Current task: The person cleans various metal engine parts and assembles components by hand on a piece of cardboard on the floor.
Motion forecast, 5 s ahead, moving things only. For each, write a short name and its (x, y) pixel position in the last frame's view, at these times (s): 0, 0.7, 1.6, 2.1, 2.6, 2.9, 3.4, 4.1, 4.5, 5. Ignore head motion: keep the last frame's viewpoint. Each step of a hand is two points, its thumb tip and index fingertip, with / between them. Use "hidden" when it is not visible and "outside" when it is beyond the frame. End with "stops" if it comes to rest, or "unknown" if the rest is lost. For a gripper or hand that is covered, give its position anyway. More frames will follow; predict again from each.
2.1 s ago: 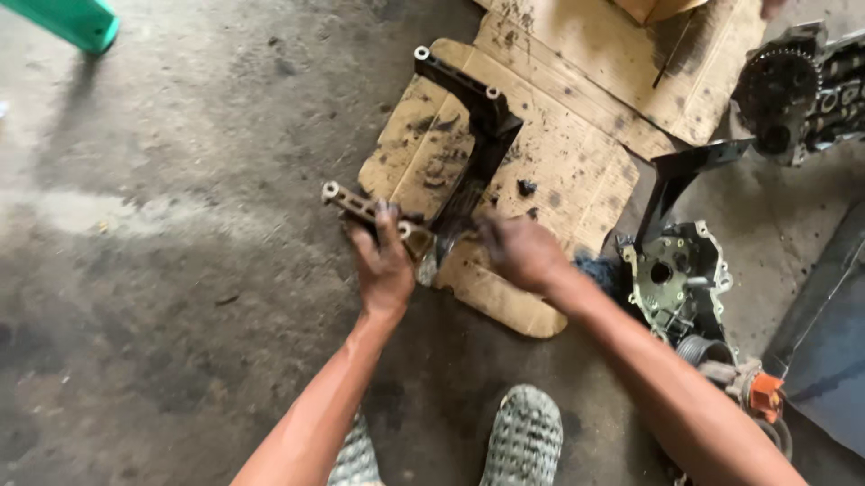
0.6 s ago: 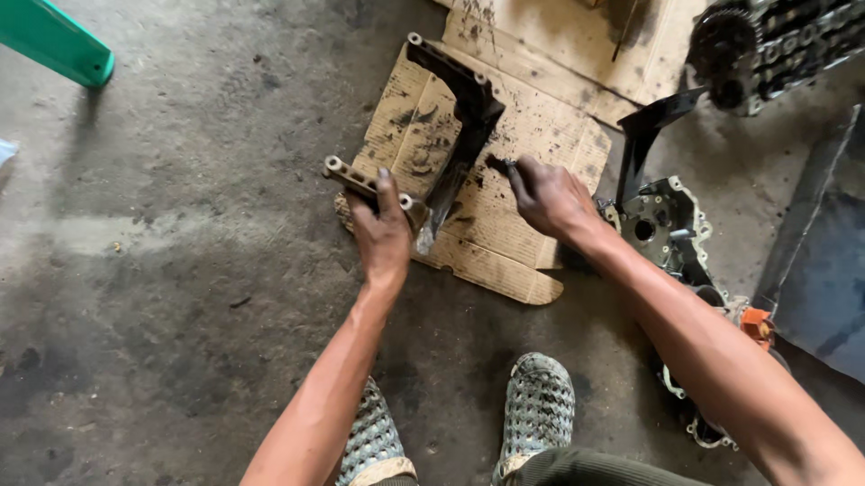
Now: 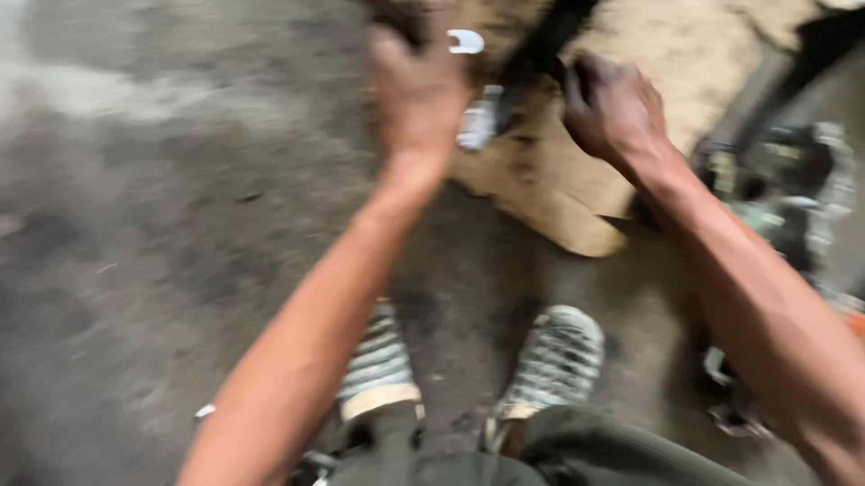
greasy U-shaped metal engine bracket: (538, 47) (549, 49) (531, 62) (527, 66) (528, 71) (527, 55) (531, 60) (538, 71) (536, 73) (544, 56)
thin flat metal scraper: (556, 69) (505, 123) (543, 83) (526, 102) (508, 122) (482, 129) (501, 134) (682, 65) (649, 116) (626, 139)
left hand: outside/(424, 42) (451, 1)/(435, 15) outside/(425, 23) (419, 19)/(419, 13) (413, 29)/(432, 39) (419, 30)/(423, 38) (412, 18)/(424, 47) (407, 25)/(417, 42) (408, 23)/(414, 44) (409, 17)/(424, 11)
right hand: (574, 81)/(578, 91) (523, 111)/(529, 104) (540, 97)/(548, 118) (526, 121)/(529, 132) (515, 125)/(519, 148) (501, 144)/(508, 152) (518, 137)/(513, 127) (678, 116)/(720, 39) (658, 165)/(637, 140) (619, 167)/(607, 183)

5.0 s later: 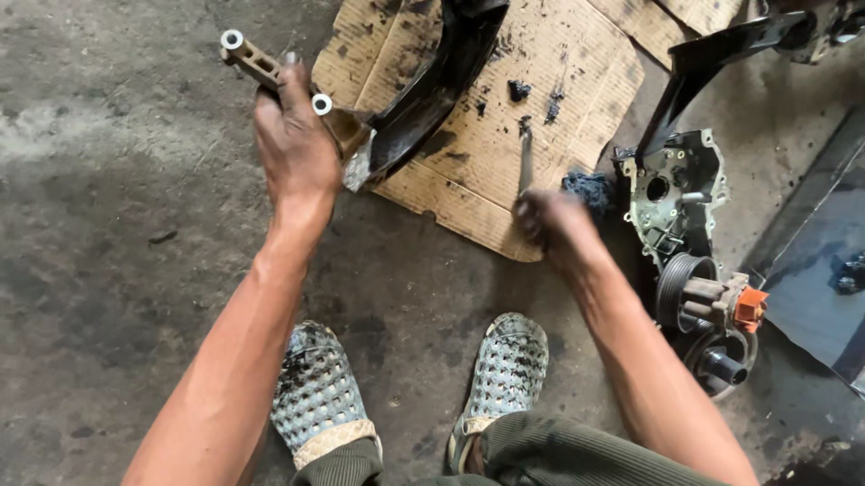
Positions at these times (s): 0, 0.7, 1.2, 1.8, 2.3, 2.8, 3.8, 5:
greasy U-shaped metal engine bracket: (432, 97) (424, 71) (420, 93) (472, 122) (460, 107) (459, 92) (454, 93) (450, 89)
thin flat metal scraper: (526, 162) (483, 131) (446, 105) (527, 121) (444, 168) (445, 131) (476, 72) (495, 63)
left hand: (281, 69)/(302, 58) (282, 25)/(305, 59) (284, 36)/(294, 77) (323, 110)/(350, 139) (324, 126)/(344, 140) (318, 123)/(340, 141) (322, 118)/(358, 150) (322, 101)/(339, 113)
right hand: (525, 189)/(516, 205) (477, 84)/(495, 112) (455, 107)/(472, 118) (540, 161)/(527, 120) (460, 180)/(457, 148) (459, 169)/(457, 129) (497, 101)/(481, 83) (490, 78)/(489, 81)

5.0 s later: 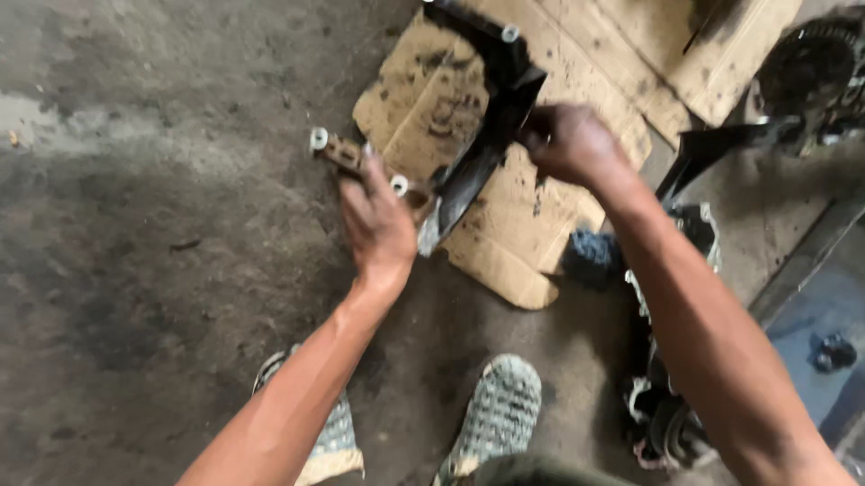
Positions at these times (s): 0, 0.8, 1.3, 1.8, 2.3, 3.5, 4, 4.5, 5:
greasy U-shaped metal engine bracket: (480, 155) (514, 155) (512, 147) (484, 156) (480, 129) (469, 151) (483, 141) (485, 129) (486, 155)
thin flat metal scraper: (519, 135) (469, 223) (515, 226) (509, 178) (503, 132) (499, 179) (503, 171) (507, 163) (511, 155)
left hand: (370, 156)/(378, 164) (402, 157)/(381, 156) (383, 146)/(387, 168) (378, 149)/(385, 158) (394, 163)/(374, 143) (370, 151)/(377, 163) (376, 163)/(382, 173) (380, 171)/(381, 166) (380, 162)/(382, 167)
right hand: (513, 147)/(511, 148) (481, 223)/(481, 237) (527, 242)/(517, 250) (529, 142)/(535, 158) (499, 190)/(507, 172) (511, 185)/(514, 182) (502, 175)/(514, 165) (467, 218)/(474, 224) (499, 179)/(505, 184)

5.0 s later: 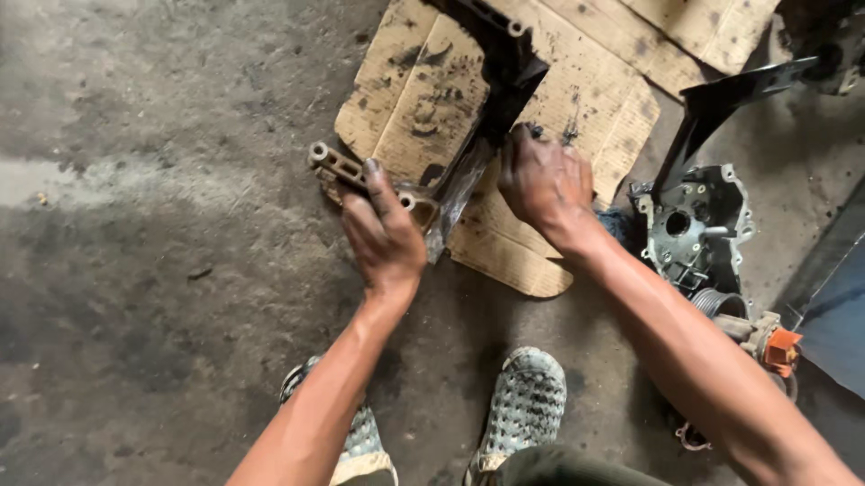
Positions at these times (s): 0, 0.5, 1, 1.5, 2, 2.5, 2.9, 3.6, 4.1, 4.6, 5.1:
greasy U-shaped metal engine bracket: (480, 146) (479, 147) (476, 155) (513, 159) (540, 150) (542, 160) (536, 150) (541, 151) (546, 82) (489, 93) (478, 103)
thin flat metal scraper: (511, 139) (456, 216) (514, 149) (549, 181) (533, 184) (544, 193) (538, 138) (634, 167) (600, 149) (484, 122) (467, 138)
left hand: (373, 170)/(380, 172) (369, 160)/(376, 164) (355, 161)/(384, 182) (403, 204)/(423, 196) (496, 195)/(466, 187) (489, 198)/(477, 193) (485, 202)/(465, 193) (560, 53)/(493, 62) (445, 133)/(416, 148) (452, 197)/(381, 180) (469, 220)/(386, 183)
right hand: (501, 165)/(510, 169) (465, 199)/(465, 194) (508, 167)/(506, 154) (570, 232)/(554, 182) (551, 214)/(540, 180) (559, 212)/(554, 172) (573, 138)/(542, 116) (648, 195)/(627, 188) (617, 166)/(601, 195) (499, 123)/(512, 145) (483, 135)/(488, 148)

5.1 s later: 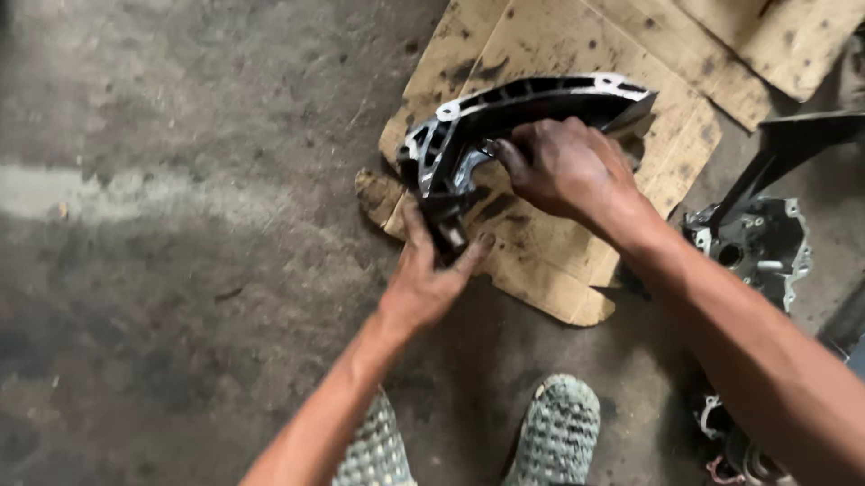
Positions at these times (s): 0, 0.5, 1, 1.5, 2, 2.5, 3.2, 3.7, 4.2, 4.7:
greasy U-shaped metal engine bracket: (507, 111) (506, 105) (512, 109) (520, 110) (519, 107) (534, 97) (556, 120) (542, 124) (532, 122) (514, 129)
thin flat metal scraper: (492, 147) (486, 136) (480, 158) (483, 173) (480, 159) (500, 183) (508, 196) (512, 198) (521, 165) (487, 192)
left hand: (485, 238)/(401, 189) (474, 241)/(403, 199) (475, 241)/(405, 197) (445, 216)/(436, 189) (453, 224)/(453, 199) (465, 230)/(441, 187) (488, 230)/(490, 212) (472, 237)/(473, 218) (461, 239)/(465, 218) (464, 246)/(467, 223)
right hand: (509, 147)/(514, 159) (502, 144)/(522, 157) (498, 168)/(510, 177) (487, 174)/(502, 198) (491, 166)/(506, 172) (517, 184)/(515, 192) (508, 215)/(505, 219) (533, 205)/(527, 224) (534, 145)/(554, 171) (504, 170)/(541, 206)

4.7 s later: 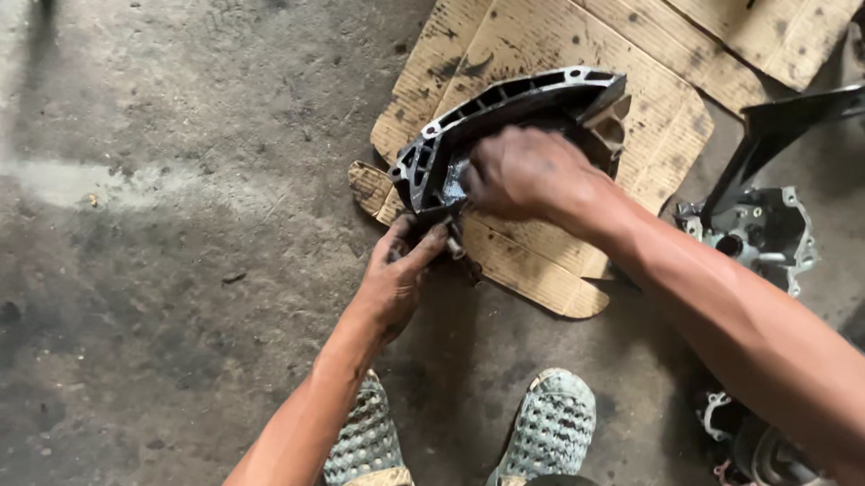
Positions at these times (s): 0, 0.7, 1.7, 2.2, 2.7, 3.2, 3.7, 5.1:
greasy U-shaped metal engine bracket: (487, 115) (492, 120) (487, 157) (485, 170) (481, 170) (495, 164) (482, 156) (484, 147)
thin flat metal scraper: (465, 175) (584, 117) (458, 109) (457, 114) (524, 203) (617, 154) (623, 177) (628, 121)
left hand: (445, 228)/(450, 208) (439, 192)/(421, 194) (415, 103)/(370, 60) (419, 115)/(396, 84) (422, 108)/(396, 71) (424, 103)/(378, 64) (408, 102)/(374, 85) (413, 110)/(384, 113)
right hand: (479, 154)/(517, 187) (604, 149)/(586, 148) (459, 109)/(478, 97) (464, 124)/(456, 107) (524, 197)/(571, 182) (616, 153)/(605, 153) (624, 200)/(618, 177) (623, 160)/(638, 122)

